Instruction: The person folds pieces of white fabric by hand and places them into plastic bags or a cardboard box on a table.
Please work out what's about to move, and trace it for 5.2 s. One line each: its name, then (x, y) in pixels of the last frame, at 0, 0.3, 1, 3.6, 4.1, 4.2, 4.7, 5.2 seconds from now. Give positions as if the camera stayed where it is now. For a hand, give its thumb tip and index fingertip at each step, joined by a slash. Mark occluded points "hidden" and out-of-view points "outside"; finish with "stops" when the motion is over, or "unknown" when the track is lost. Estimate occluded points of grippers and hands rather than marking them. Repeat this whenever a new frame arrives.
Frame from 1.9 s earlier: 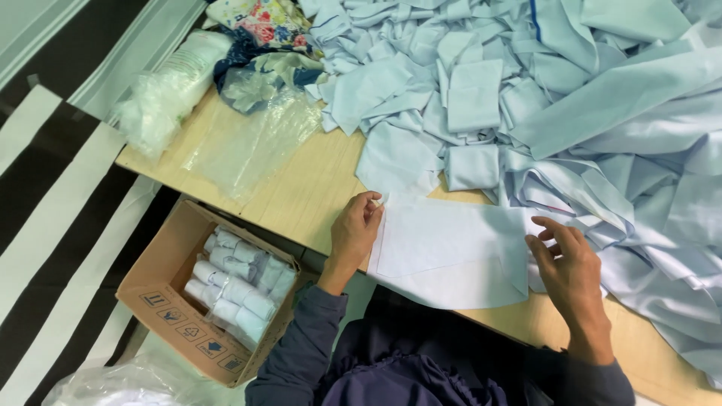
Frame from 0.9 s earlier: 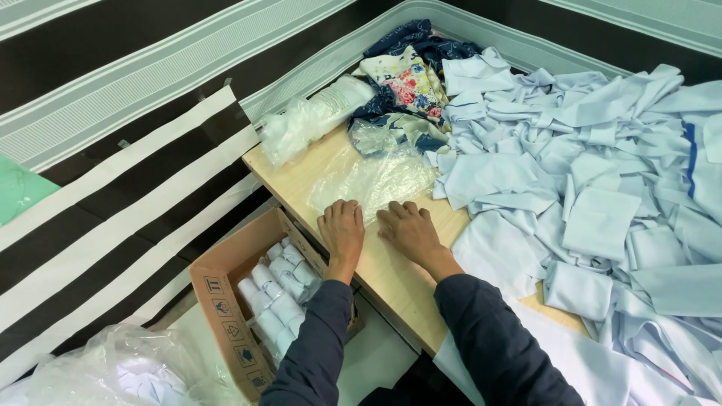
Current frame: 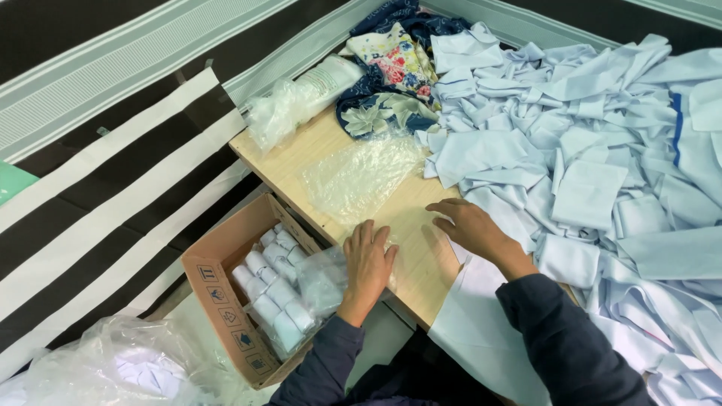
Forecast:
long white fabric strip: hidden hidden hidden outside outside (632, 393) (582, 388) (574, 382)
clear plastic bag: (344, 271) (375, 260) (393, 228) (418, 239) stops
left hand: (395, 245)/(385, 229) (408, 239)/(409, 235) (455, 258)/(468, 254) outside (497, 306)/(532, 320) (468, 308)/(499, 323) (427, 333)/(458, 340) (441, 338)/(464, 345)
right hand: (436, 221)/(429, 208) (499, 249)/(490, 230) (651, 399)/(638, 367) unknown

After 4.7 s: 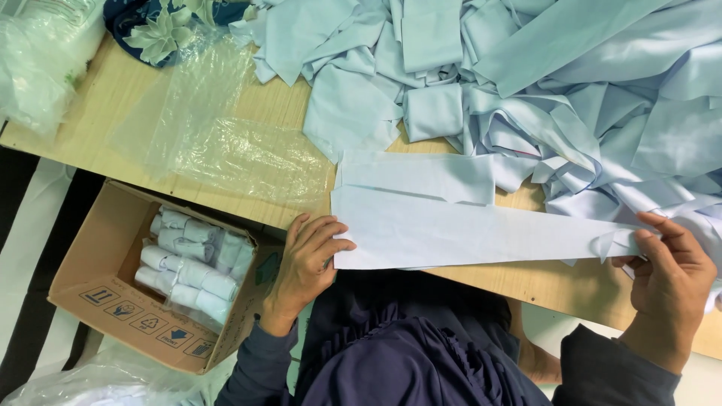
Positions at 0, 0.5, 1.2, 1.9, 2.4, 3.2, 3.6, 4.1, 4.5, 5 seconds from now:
wide white fabric piece: (415, 189) (415, 189) (413, 204) (415, 211) (413, 218) (414, 216) (412, 218) (423, 228) (431, 238) (429, 239)
long white fabric strip: (474, 233) (457, 235) (411, 226) (410, 227) (411, 232) (406, 224) (407, 225) hidden hidden hidden
left hand: (323, 251)/(350, 246) (335, 251)/(355, 249) (359, 260)/(370, 241) (358, 265)/(364, 248) (353, 255)/(355, 249) (415, 261)/(423, 251) (416, 260)/(415, 247) (391, 236)/(405, 211) (386, 244)/(397, 224) (373, 241)/(381, 231)
right hand: (640, 229)/(643, 218) (590, 211)/(589, 197) (498, 235)/(488, 221) (457, 276)/(458, 246) (476, 268)/(473, 257) (478, 235)/(478, 226) (465, 195)/(457, 175) (473, 208)/(467, 208) (479, 245)/(462, 246) (479, 246)/(449, 241)

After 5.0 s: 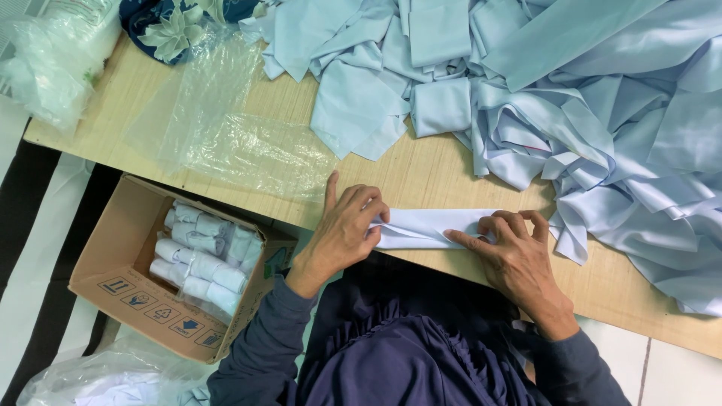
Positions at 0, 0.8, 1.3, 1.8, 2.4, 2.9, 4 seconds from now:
wide white fabric piece: (431, 228) (423, 228) (422, 228) (426, 229) (403, 206) (424, 201) (428, 193)
left hand: (376, 231)/(384, 220) (374, 237)/(370, 229) (371, 264)/(381, 237) (360, 249)/(370, 241) (386, 274)/(390, 266) (423, 277)/(433, 270) (420, 231)/(420, 206)
right hand: (483, 236)/(453, 231) (489, 245)/(443, 235) (487, 245)/(446, 231) (485, 241)/(468, 232) (434, 136)/(424, 151) (467, 193)/(442, 199) (438, 231)/(448, 234)

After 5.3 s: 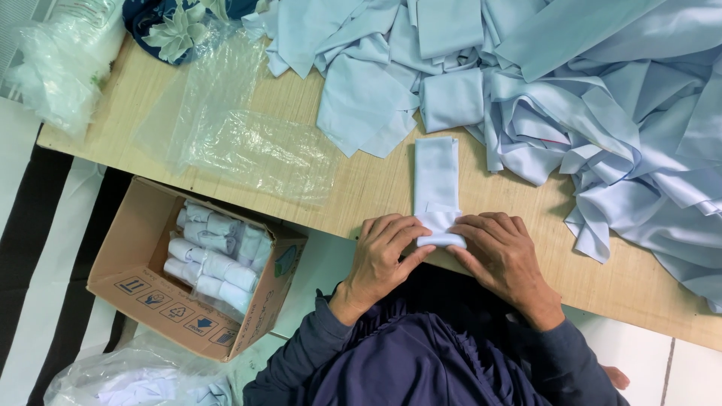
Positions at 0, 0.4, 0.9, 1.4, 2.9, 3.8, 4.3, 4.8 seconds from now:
wide white fabric piece: (438, 197) (438, 187) (436, 187) (440, 189) (380, 174) (397, 183) (412, 159) (399, 181)
clear plastic bag: (269, 156) (269, 156) (269, 156) (269, 156) (269, 156) (269, 156) (286, 161) (302, 172)
left hand: (434, 246)/(429, 231) (427, 209)/(421, 200) (434, 228)/(427, 202) (428, 206)/(422, 188) (396, 187)/(382, 160) (359, 188)/(346, 172) (348, 181)/(345, 184) (364, 180)/(365, 181)
right hand: (450, 246)/(452, 229) (452, 207)/(455, 197) (446, 226)/(448, 198) (450, 208)/(456, 190) (389, 171)/(380, 174) (409, 179)/(399, 163) (431, 152)/(432, 141) (411, 174)/(412, 163)

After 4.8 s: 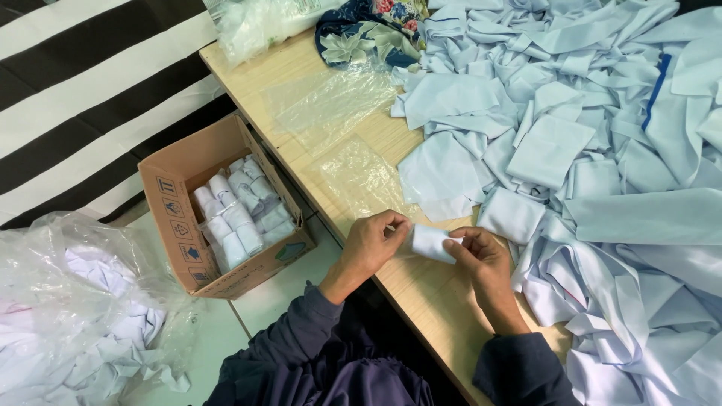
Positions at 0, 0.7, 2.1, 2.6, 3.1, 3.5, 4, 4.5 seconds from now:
wide white fabric piece: (434, 244) (438, 234) (370, 189) (351, 176) (337, 177) (344, 178) (346, 171) (351, 161)
clear plastic bag: (367, 189) (375, 219) (354, 198) (345, 190) (340, 190) (346, 192) (349, 190) (389, 190)
left hand: (408, 225)/(408, 227) (440, 234)/(441, 221) (390, 219)/(408, 206) (382, 207)/(386, 176) (368, 200)/(371, 170) (354, 193)/(354, 174) (360, 193)/(369, 173) (386, 205)/(371, 164)
right hand: (447, 245)/(453, 238) (447, 241)/(454, 228) (418, 241)/(413, 201) (403, 238)/(396, 196) (390, 221)/(385, 187) (392, 225)/(387, 191) (384, 224)/(373, 192) (469, 206)/(467, 183)

